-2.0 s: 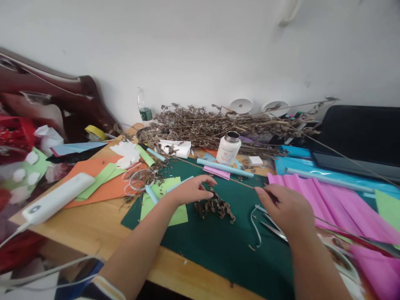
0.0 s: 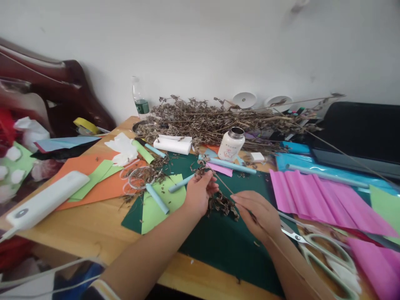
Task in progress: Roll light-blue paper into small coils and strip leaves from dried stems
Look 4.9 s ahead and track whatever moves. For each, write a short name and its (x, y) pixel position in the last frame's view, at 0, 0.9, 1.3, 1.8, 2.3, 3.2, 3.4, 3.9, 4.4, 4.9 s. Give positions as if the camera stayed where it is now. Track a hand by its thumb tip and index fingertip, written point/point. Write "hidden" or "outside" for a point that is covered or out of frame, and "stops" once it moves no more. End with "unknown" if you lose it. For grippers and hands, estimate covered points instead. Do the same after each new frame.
long dried stem: (241, 204) (238, 216) (236, 214) (245, 199) (235, 211) (236, 189) (237, 189) (260, 184) (276, 188) (257, 191)
left hand: (213, 170)/(210, 176) (210, 173)/(208, 180) (205, 177)/(204, 186) (205, 172)/(205, 177) (211, 171)/(208, 179) (211, 172)/(208, 179) (213, 173)/(210, 180) (206, 171)/(205, 178) (217, 190)/(213, 195) (206, 165)/(209, 169)
right hand: (239, 205)/(232, 201) (230, 208)/(224, 206) (225, 209)/(221, 206) (240, 202)/(233, 199) (231, 205)/(226, 205) (246, 197)/(241, 196) (251, 193)/(246, 193) (267, 188)/(262, 187) (275, 185)/(269, 184) (260, 189)/(256, 191)

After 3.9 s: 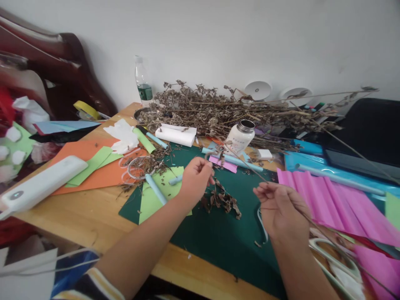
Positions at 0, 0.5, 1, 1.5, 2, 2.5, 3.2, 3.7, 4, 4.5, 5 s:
long dried stem: (269, 183) (287, 189) (266, 191) (262, 193) (262, 192) (260, 197) (261, 200) (258, 200) (246, 214) (242, 215) (241, 215)
left hand: (210, 165)/(208, 172) (219, 185)/(215, 191) (210, 159)/(213, 163) (209, 163)/(209, 166) (222, 175)/(225, 175) (197, 153)/(204, 163) (204, 161)/(202, 163) (208, 159)/(208, 163) (209, 160)/(204, 161) (199, 154)/(198, 159) (195, 153)/(193, 154)
right hand: (278, 188)/(271, 187) (286, 185)/(280, 184) (269, 189)/(264, 190) (263, 192)/(258, 193) (264, 191)/(258, 191) (253, 197)/(247, 195) (252, 198)/(246, 196) (251, 201)/(244, 198) (239, 207)/(230, 205) (239, 208)/(226, 205) (239, 210)/(226, 206)

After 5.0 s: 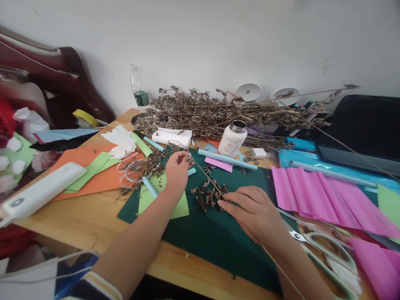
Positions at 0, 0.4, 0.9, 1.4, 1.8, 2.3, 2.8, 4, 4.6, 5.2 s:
long dried stem: (234, 212) (240, 199) (253, 194) (252, 211) (253, 213) (255, 220) (252, 223) (250, 211) (263, 227) (269, 225)
left hand: (190, 154)/(188, 156) (185, 155)/(186, 158) (198, 160)/(198, 160) (187, 149)/(196, 148) (186, 151)/(186, 154) (193, 154)/(193, 158) (197, 158)/(197, 165) (202, 161)/(201, 164) (229, 192)/(228, 198) (221, 179)/(223, 175)
right hand: (232, 207)/(221, 204) (236, 198)/(228, 195) (251, 194)/(243, 190) (261, 223)/(244, 218) (260, 221)/(245, 218) (258, 224)/(244, 223) (262, 232)/(248, 233) (238, 212)/(227, 198) (239, 199)/(234, 208) (241, 200)/(236, 210)

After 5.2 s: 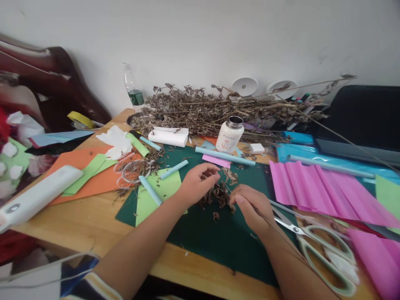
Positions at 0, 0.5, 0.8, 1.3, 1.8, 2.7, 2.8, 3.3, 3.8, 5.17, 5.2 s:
left hand: (217, 176)/(220, 172) (215, 176)/(216, 177) (215, 183)/(223, 178) (208, 164)/(205, 170) (191, 155)/(190, 160) (212, 176)/(210, 180) (211, 174)/(209, 179) (210, 170)/(209, 175) (210, 176)/(208, 178) (197, 160)/(195, 165) (200, 163)/(198, 167)
right hand: (237, 197)/(233, 207) (232, 202)/(230, 214) (228, 202)/(228, 215) (228, 198)/(231, 213) (238, 198)/(239, 212) (231, 202)/(232, 216) (230, 201)/(231, 214) (226, 200)/(230, 214) (227, 201)/(228, 216) (241, 198)/(240, 210) (245, 196)/(244, 209)

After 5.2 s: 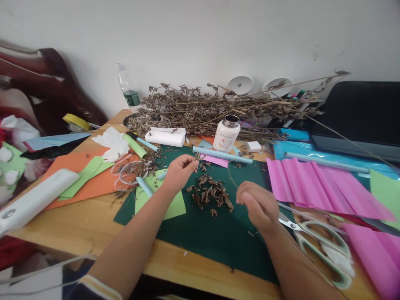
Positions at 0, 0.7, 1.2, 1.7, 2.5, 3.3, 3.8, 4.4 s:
long dried stem: (266, 212) (296, 218) (265, 171) (145, 26) (187, 90) stops
left hand: (196, 163)/(195, 167) (233, 208)/(232, 206) (179, 210)/(180, 214) (166, 232)/(175, 225) (196, 165)/(192, 172) (207, 182)/(208, 176) (197, 166)/(203, 166) (201, 169)/(207, 169)
right hand: (242, 194)/(241, 207) (235, 203)/(245, 223) (234, 173)/(188, 179) (221, 77)/(228, 91) (226, 175)/(226, 179) (225, 185)/(220, 181) (237, 178)/(229, 174) (234, 179)/(227, 178)

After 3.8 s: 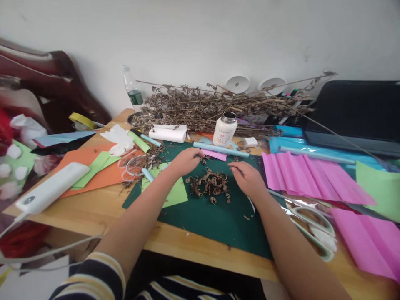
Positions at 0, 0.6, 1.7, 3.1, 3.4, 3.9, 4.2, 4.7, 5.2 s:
short light-blue paper tube: (166, 167) (166, 167) (166, 167) (220, 193) (217, 195) (220, 201) (221, 199) (222, 196) (223, 203)
small pile of dried leaves: (209, 184) (209, 184) (218, 180) (210, 173) stops
translucent glue stick: (286, 197) (286, 197) (286, 197) (286, 197) (286, 197) (286, 197) (286, 197) (265, 189) (317, 164)
left hand: (198, 158)/(203, 159) (201, 162)/(207, 162) (217, 197)/(216, 164) (214, 202)/(213, 197) (216, 204)/(213, 200) (231, 212)/(240, 216) (231, 208)/(236, 212) (230, 203)/(224, 206) (231, 210)/(224, 212)
right hand: (234, 168)/(228, 166) (232, 169)/(226, 170) (216, 190)/(218, 163) (222, 195)/(225, 188) (220, 197)/(220, 196) (216, 204)/(223, 208) (229, 209)/(223, 205) (266, 185)/(272, 184) (344, 149)/(334, 149)

